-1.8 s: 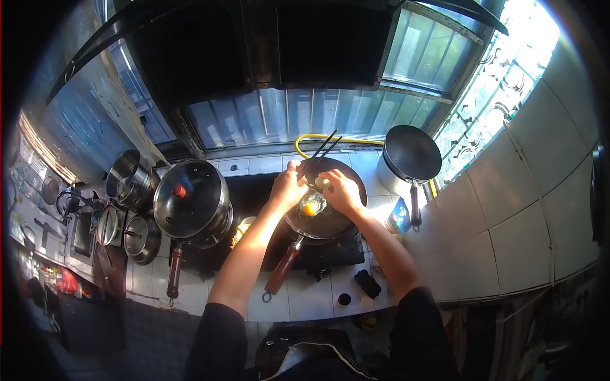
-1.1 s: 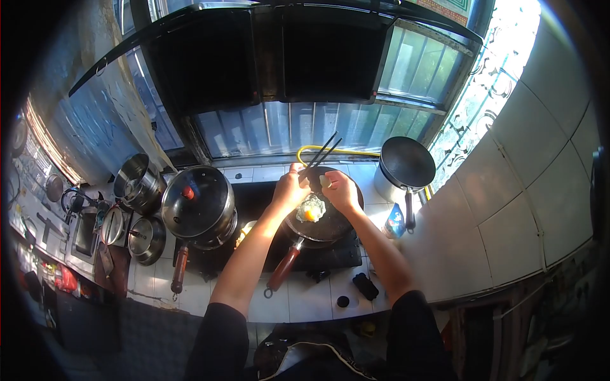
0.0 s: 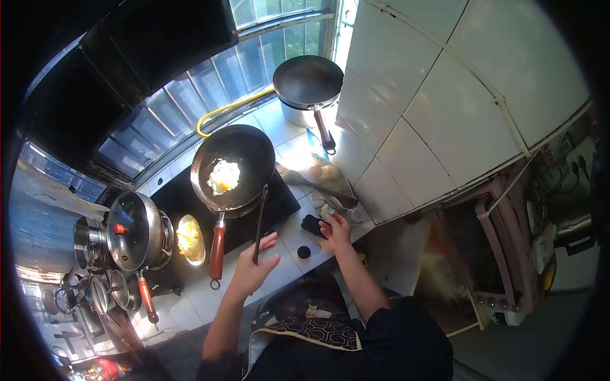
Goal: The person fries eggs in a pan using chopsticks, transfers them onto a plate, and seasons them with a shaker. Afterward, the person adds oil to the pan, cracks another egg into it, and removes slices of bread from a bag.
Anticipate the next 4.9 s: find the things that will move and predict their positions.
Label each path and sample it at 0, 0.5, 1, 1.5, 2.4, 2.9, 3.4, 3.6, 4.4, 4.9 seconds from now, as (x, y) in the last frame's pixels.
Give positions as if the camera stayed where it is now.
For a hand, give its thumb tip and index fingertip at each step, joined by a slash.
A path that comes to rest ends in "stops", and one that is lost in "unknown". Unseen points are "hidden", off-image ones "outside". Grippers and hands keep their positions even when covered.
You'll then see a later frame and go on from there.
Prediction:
pair of dark chopsticks: (260, 225) (259, 324) (241, 324) (203, 292) (181, 257) (169, 278) (149, 283) (152, 273) (159, 264) (149, 266)
oval plate of fried eggs: (190, 239) (190, 239) (190, 239) (190, 239) (201, 248) (193, 271) (178, 275) (184, 269) (193, 264) (183, 258)
clear seasoning shaker: (356, 215) (356, 215) (356, 215) (357, 215) (309, 298) (254, 299) (173, 293) (163, 287) (163, 269) (184, 276)
left hand: (278, 259)/(274, 233) (267, 332)/(265, 319) (250, 340)/(252, 329) (210, 302)/(210, 298) (197, 270)/(195, 270) (187, 294)/(183, 287) (168, 306)/(161, 291) (173, 303)/(165, 285) (179, 294)/(170, 276) (170, 290)/(162, 275)
right hand: (325, 215)/(328, 211) (307, 304)/(302, 295) (341, 273)/(345, 260) (347, 217)/(366, 211) (299, 299)/(311, 287) (247, 306)/(252, 288) (191, 300)/(167, 280) (185, 294)/(154, 276) (187, 277)/(156, 255) (203, 278)/(175, 260)

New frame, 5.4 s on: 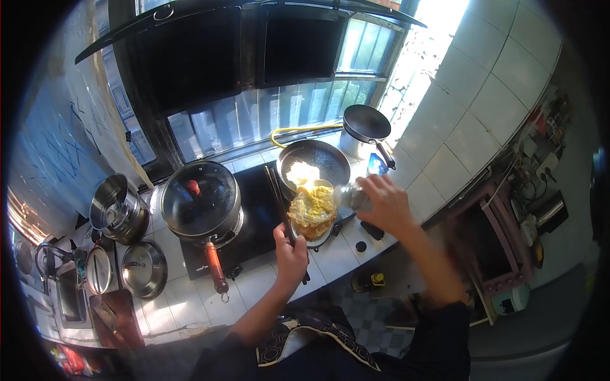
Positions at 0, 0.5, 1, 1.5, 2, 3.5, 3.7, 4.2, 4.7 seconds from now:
pair of dark chopsticks: (283, 210) (313, 213) (339, 229) (330, 295) (277, 299) (281, 351) (291, 320) (373, 223) (355, 174)
oval plate of fried eggs: (312, 212) (339, 225) (368, 223) (360, 283) (304, 292) (276, 281) stops
clear seasoning shaker: (354, 198) (367, 201) (427, 216) (406, 219) hidden (399, 225) (399, 225) (399, 225) hidden
left hand: (301, 237)/(290, 223) (325, 242)/(316, 226) (357, 248)/(348, 234) (352, 307)/(339, 297) (291, 310)/(286, 301) (276, 361)/(279, 356) (291, 339)/(299, 335) (380, 228)/(395, 228) (345, 279)/(342, 277)
right hand: (364, 212)/(361, 184) (373, 215)/(374, 186) (413, 222)/(420, 212) (394, 222)/(406, 219) (391, 247)/(404, 240) (356, 346)/(358, 342) (343, 336)/(345, 325) (380, 266)/(386, 255) (364, 175)/(358, 174)

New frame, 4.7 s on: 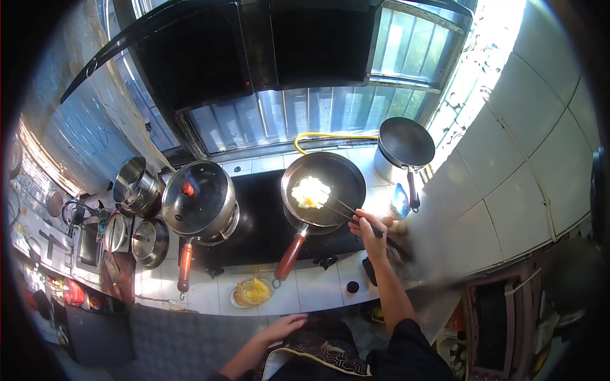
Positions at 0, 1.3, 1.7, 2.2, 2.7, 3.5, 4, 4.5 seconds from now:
pair of dark chopsticks: (352, 213) (328, 211) (323, 208) (355, 202) (356, 190) (324, 220) (325, 222) (327, 224)
left hand: (303, 322)/(308, 316) (283, 320)/(282, 316) (283, 320)/(282, 315) (281, 322)/(280, 317) (280, 323)/(279, 317) (273, 322)/(272, 317) (266, 324)/(267, 318) (261, 327)/(261, 321)
right hand: (362, 218)/(357, 214) (340, 211)/(335, 207) (331, 210)/(328, 207) (373, 205)/(366, 201) (373, 190)/(368, 188) (327, 247)/(327, 235) (330, 247)/(329, 236) (342, 244)/(339, 234)

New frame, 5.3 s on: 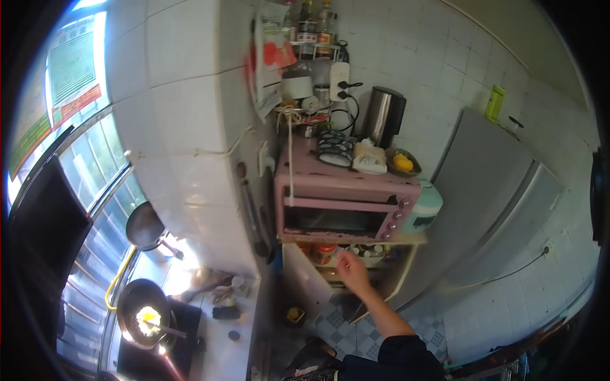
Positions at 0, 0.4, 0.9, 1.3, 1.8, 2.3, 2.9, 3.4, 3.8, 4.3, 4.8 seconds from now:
translucent plastic bread bag: (369, 157) (369, 157) (367, 156) (369, 214) (353, 244) (352, 242) (352, 238) (333, 253) (321, 247) (329, 246) (320, 258)
slices of white bread: (369, 159) (369, 159) (365, 158) (370, 221) (353, 246) (354, 246) (354, 243) (340, 264) (330, 260) (334, 258) hidden
left hand: (271, 372)/(264, 363) (308, 338)/(297, 332) (342, 245)/(338, 231) (363, 191)/(358, 176) (338, 213)/(339, 216) (340, 228)/(336, 233) (349, 225)/(341, 210) (334, 235)/(330, 235) (319, 239)/(315, 237) (323, 243)/(322, 242) (318, 247)/(313, 250)
right hand: (338, 263)/(339, 256) (385, 157)/(386, 155) (369, 145)/(369, 132) (372, 191)/(371, 177) (353, 209)/(347, 204) (349, 224)/(349, 219) (357, 202)/(354, 198) (339, 229)/(329, 218) (340, 214)/(337, 215) (343, 214)/(340, 217) (345, 233)/(347, 221)

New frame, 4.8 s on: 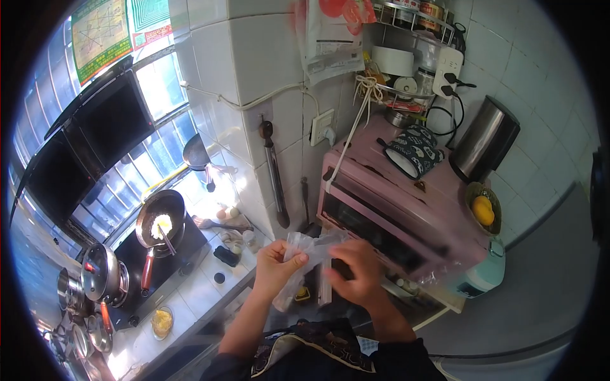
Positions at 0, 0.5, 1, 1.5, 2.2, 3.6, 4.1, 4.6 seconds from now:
translucent plastic bread bag: (303, 267) (308, 280) (288, 302) (323, 287) (343, 294) (387, 205) (451, 161) (410, 180)
slices of white bread: hidden hidden hidden (298, 283) (343, 282) (494, 210) (459, 237) (277, 262)
left hand: (302, 254)/(298, 254) (301, 269)/(302, 267) (326, 305)/(335, 298) (279, 297)/(268, 270) (266, 246)/(272, 249) (335, 212)/(336, 211) (422, 156)/(409, 147) (254, 253)/(283, 241)
right hand: (335, 260)/(343, 248) (318, 283)/(316, 287) (288, 308)/(279, 297) (306, 294)/(304, 275) (360, 301)/(361, 273) (503, 239)/(497, 224) (490, 252)/(484, 233) (280, 284)/(298, 236)

